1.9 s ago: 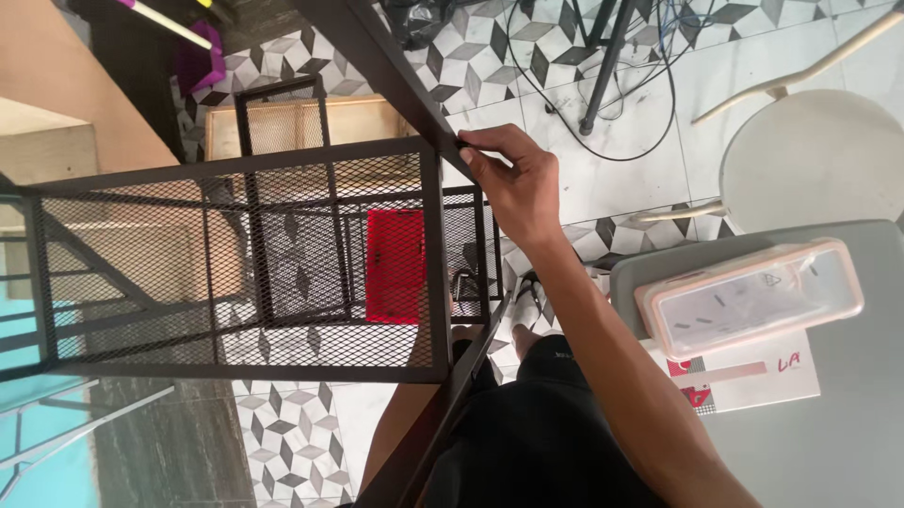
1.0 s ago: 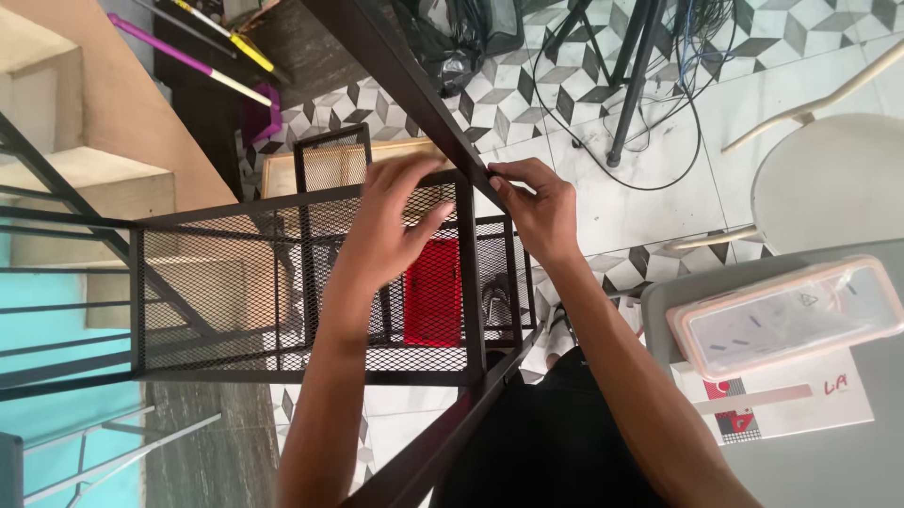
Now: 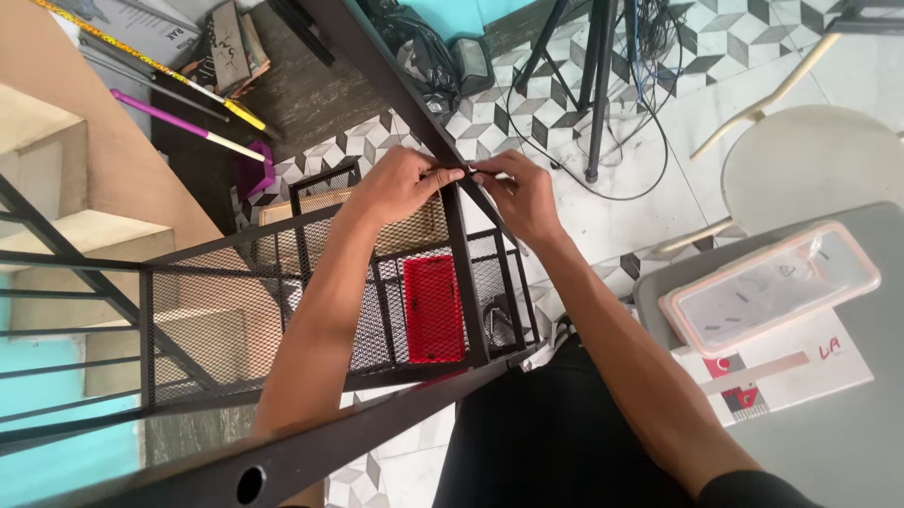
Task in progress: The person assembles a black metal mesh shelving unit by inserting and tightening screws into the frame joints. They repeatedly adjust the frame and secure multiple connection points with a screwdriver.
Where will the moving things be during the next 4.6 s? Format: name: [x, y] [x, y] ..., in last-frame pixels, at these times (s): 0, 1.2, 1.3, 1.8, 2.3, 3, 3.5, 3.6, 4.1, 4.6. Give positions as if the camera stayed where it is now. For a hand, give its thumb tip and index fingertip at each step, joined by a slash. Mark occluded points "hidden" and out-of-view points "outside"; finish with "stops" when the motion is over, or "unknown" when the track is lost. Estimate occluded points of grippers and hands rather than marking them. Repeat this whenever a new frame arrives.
black metal mesh shelving unit: [304, 299] [298, 304] [296, 302] [296, 308] [294, 311] stops
right hand: [479, 176]/[472, 163] [475, 184]/[469, 171] [475, 185]/[468, 170] [475, 185]/[469, 173] [474, 187]/[469, 174] [475, 187]/[468, 175] [474, 188]/[471, 178] [475, 189]/[471, 176] [481, 185]/[476, 181] [480, 181]/[474, 174]

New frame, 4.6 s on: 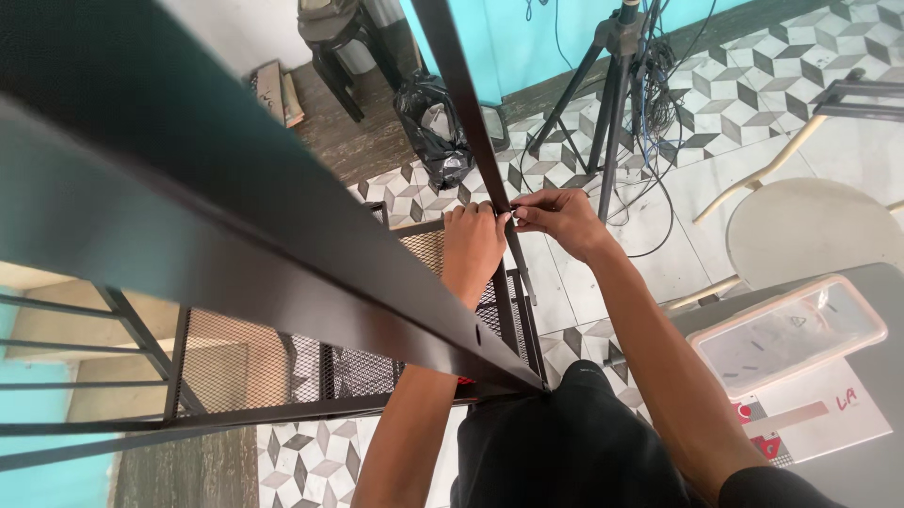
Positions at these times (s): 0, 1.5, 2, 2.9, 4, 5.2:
black metal mesh shelving unit: [339, 325] [344, 322] [346, 318] [352, 308] [353, 314] [348, 334]
left hand: [506, 215]/[489, 219] [506, 214]/[495, 217] [506, 211]/[491, 214] [505, 186]/[496, 176] [509, 193]/[502, 184] [485, 208]/[495, 196]

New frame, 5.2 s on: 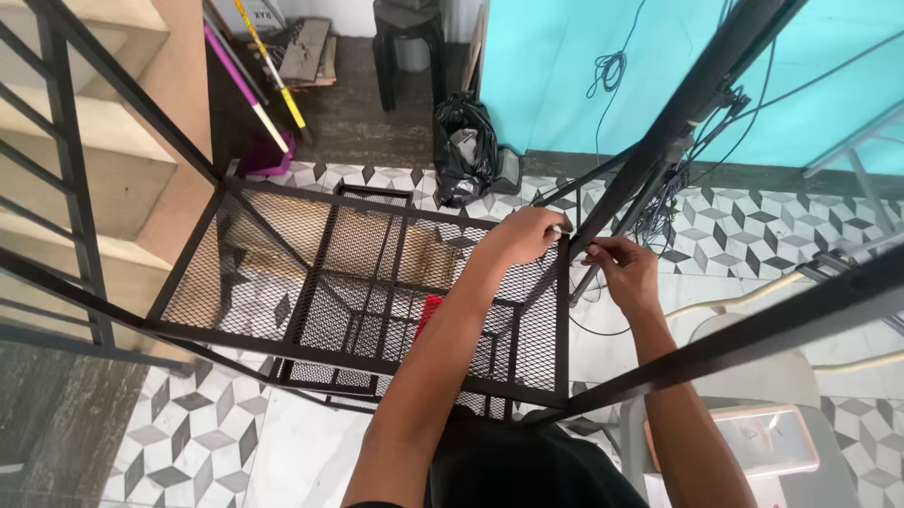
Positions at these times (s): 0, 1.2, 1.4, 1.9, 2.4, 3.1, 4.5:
black metal mesh shelving unit: [370, 294] [363, 283] [363, 286] [365, 288] [372, 286] [396, 288] [394, 288]
left hand: [558, 234]/[569, 227] [572, 256]/[557, 234] [572, 252]/[556, 233] [572, 249]/[557, 243] [569, 250]/[555, 243] [576, 251]/[561, 244] [570, 256]/[562, 242]

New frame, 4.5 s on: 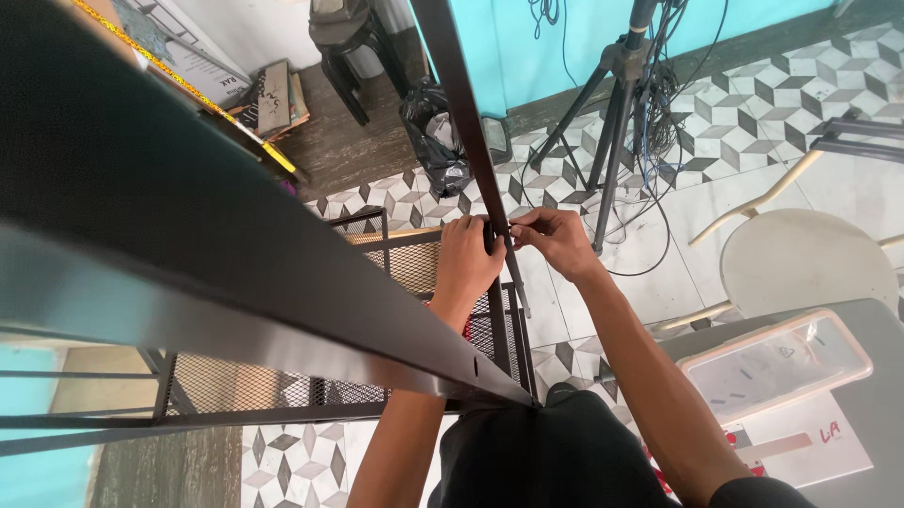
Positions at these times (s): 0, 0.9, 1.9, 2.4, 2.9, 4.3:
small black hex key: [525, 226] [524, 224] [523, 226] [521, 227] [523, 230] [511, 237]

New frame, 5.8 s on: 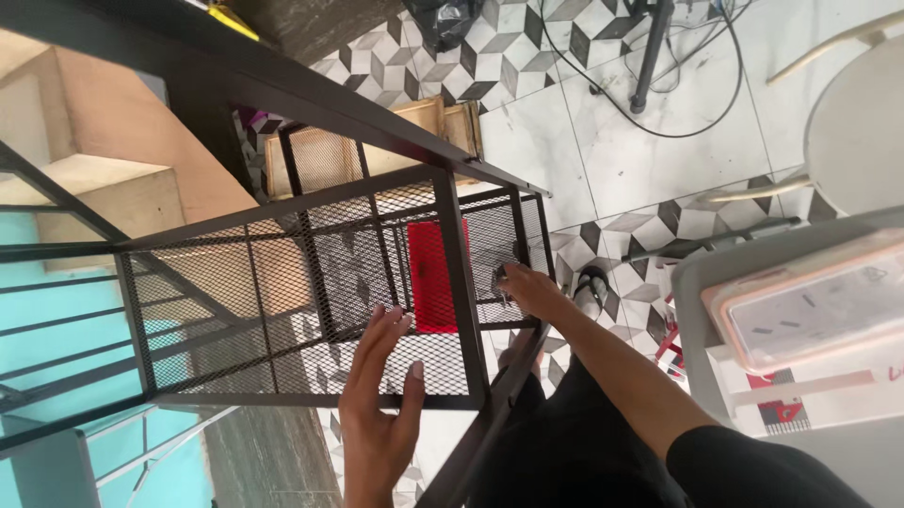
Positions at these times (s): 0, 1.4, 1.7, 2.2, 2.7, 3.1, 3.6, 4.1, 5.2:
black metal mesh shelving unit: [297, 296] [279, 357] [285, 356] [279, 352] [287, 346] stops
small black hex key: hidden [503, 220] [495, 196] [493, 189] [494, 186] [498, 187] [499, 186] [495, 185] [498, 204]
left hand: [418, 362]/[408, 320] [420, 327]/[419, 289] [424, 293]/[425, 255] [409, 212]/[386, 161] [432, 184]/[427, 157] [436, 180]/[430, 152] [462, 207]/[457, 194] [465, 200]/[454, 191] [476, 196]/[459, 190]
right hand: [510, 293]/[498, 285] [511, 217]/[502, 205] [501, 192]/[497, 185] [495, 190]/[495, 181] [498, 189]/[495, 181] [498, 189]/[496, 189] [492, 193]/[488, 185] [492, 190]/[487, 183] [491, 185]/[490, 185]

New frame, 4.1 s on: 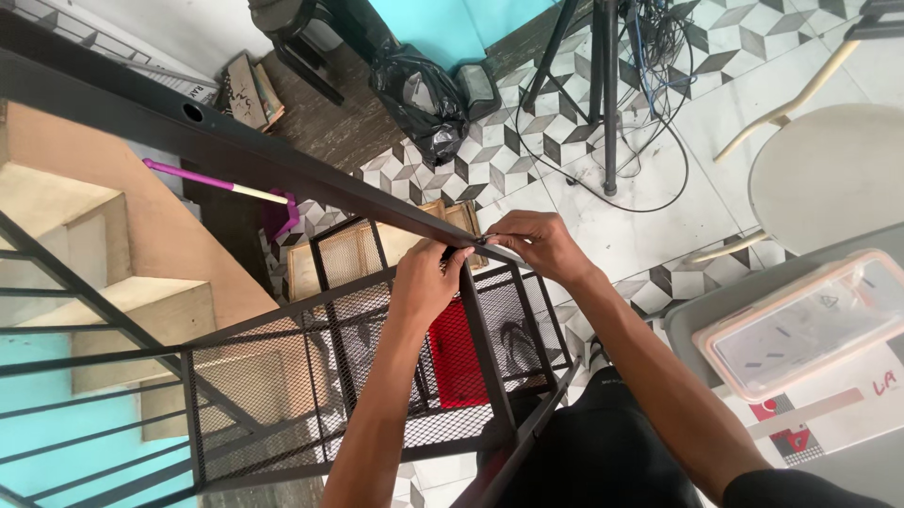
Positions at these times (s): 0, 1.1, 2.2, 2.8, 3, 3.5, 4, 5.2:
left hand: [472, 250]/[462, 245] [480, 247]/[466, 244] [482, 246]/[470, 240] [482, 247]/[471, 241] [482, 245]/[466, 243] [477, 244]/[468, 239] [480, 243]/[463, 231] [484, 239]/[465, 227]
right hand: [493, 241]/[488, 236] [491, 236]/[491, 238] [478, 217]/[493, 238] [494, 226]/[487, 215] [497, 234]/[492, 223] [508, 268]/[491, 252] [481, 203]/[480, 194] [511, 245]/[502, 227]

